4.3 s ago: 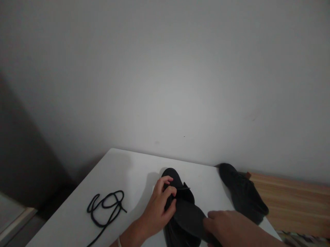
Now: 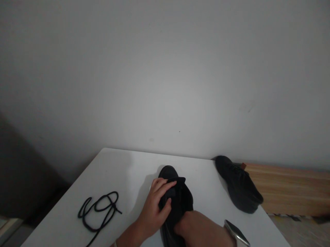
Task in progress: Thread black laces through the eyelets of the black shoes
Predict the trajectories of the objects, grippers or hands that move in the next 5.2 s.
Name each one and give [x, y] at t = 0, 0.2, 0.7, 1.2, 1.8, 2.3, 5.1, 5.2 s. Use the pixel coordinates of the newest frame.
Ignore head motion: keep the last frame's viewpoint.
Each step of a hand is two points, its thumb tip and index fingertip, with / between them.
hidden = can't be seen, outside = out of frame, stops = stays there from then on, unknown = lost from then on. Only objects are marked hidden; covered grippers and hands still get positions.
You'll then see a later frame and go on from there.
black leather shoe: [176, 205] [176, 204] [170, 208] [168, 208] [168, 209] [168, 204] stops
black insole: [175, 215] [174, 214] [171, 221] stops
black shoelace: [99, 212] [99, 212] [99, 212] [99, 212] [99, 212] [99, 212] hidden [180, 209]
left hand: [170, 198]/[176, 183] [169, 197]/[176, 183] [165, 191]/[174, 188] [168, 195]/[173, 201] [172, 196]/[178, 183] [149, 196]/[145, 174] unknown
right hand: [188, 238]/[181, 243] [182, 238]/[174, 239] [188, 209]/[191, 189] [183, 208]/[182, 194] [182, 208]/[179, 187] [192, 206]/[189, 185] unknown

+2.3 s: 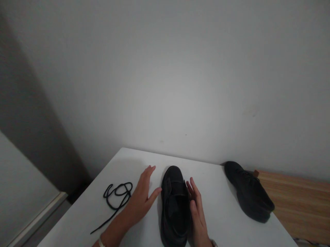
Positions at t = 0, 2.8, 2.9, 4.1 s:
black shoelace: [117, 198] hidden [182, 202] [169, 169]

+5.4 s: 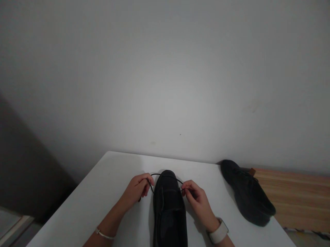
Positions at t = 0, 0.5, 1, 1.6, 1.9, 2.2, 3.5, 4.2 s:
black shoelace: [162, 175] [162, 175] [162, 175] [162, 174] [161, 174] [159, 174] [176, 181] [179, 187]
left hand: [147, 183]/[152, 186] [150, 172]/[147, 180] [154, 186]/[152, 188] [160, 190]/[159, 192] [158, 192]/[162, 190] [156, 191]/[165, 187] [171, 183]/[173, 185] [179, 186]/[180, 190]
right hand: [184, 187]/[181, 190] [181, 189]/[181, 192] [181, 189]/[181, 194] [182, 190]/[182, 193] [183, 190]/[179, 193] [182, 194]/[177, 187] [179, 183]/[176, 186] [176, 191]/[174, 186]

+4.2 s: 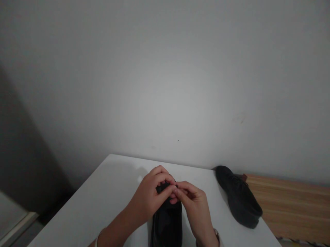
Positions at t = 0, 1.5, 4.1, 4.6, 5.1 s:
left hand: [175, 184]/[176, 188] [158, 176]/[157, 172] [174, 208]/[164, 186] [174, 204]/[164, 188] [183, 208]/[178, 179]
right hand: [172, 189]/[171, 186] [182, 212]/[176, 212] unknown

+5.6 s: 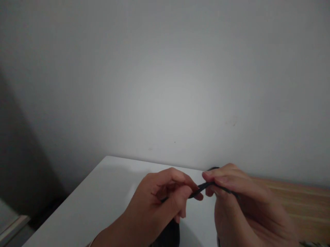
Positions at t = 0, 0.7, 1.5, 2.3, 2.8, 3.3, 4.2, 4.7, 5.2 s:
black shoelace: [199, 189] [200, 193] [196, 187] [164, 188] [164, 189] [165, 190] stops
left hand: [194, 192]/[197, 196] [197, 191]/[207, 197] [191, 183]/[194, 185] [119, 163]/[117, 165] [122, 167]/[121, 166] [150, 192]/[151, 194] [154, 195]/[156, 195] [153, 196]/[155, 199] [153, 197]/[153, 200]
right hand: [214, 187]/[218, 185] [201, 185]/[202, 194] [205, 187]/[200, 186] [221, 176]/[221, 179] [215, 180]/[216, 182] [184, 188]/[182, 189] [179, 193]/[177, 198] stops

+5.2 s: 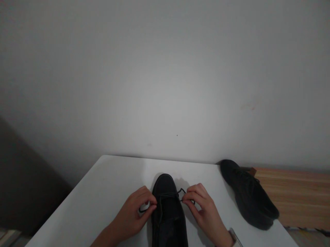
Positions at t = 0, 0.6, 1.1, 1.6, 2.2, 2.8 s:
black shoelace: [170, 196] [170, 195] [171, 196] [172, 196] [172, 199] [165, 222]
left hand: [154, 204]/[155, 208] [155, 204]/[156, 204] [167, 218]/[168, 203] [160, 207]/[167, 201] [165, 199]/[172, 199] [90, 185]/[95, 185]
right hand: [186, 198]/[183, 203] [183, 200]/[178, 201] [181, 211]/[174, 195] [184, 203]/[173, 202] [177, 197]/[171, 201] [303, 222]/[288, 212]

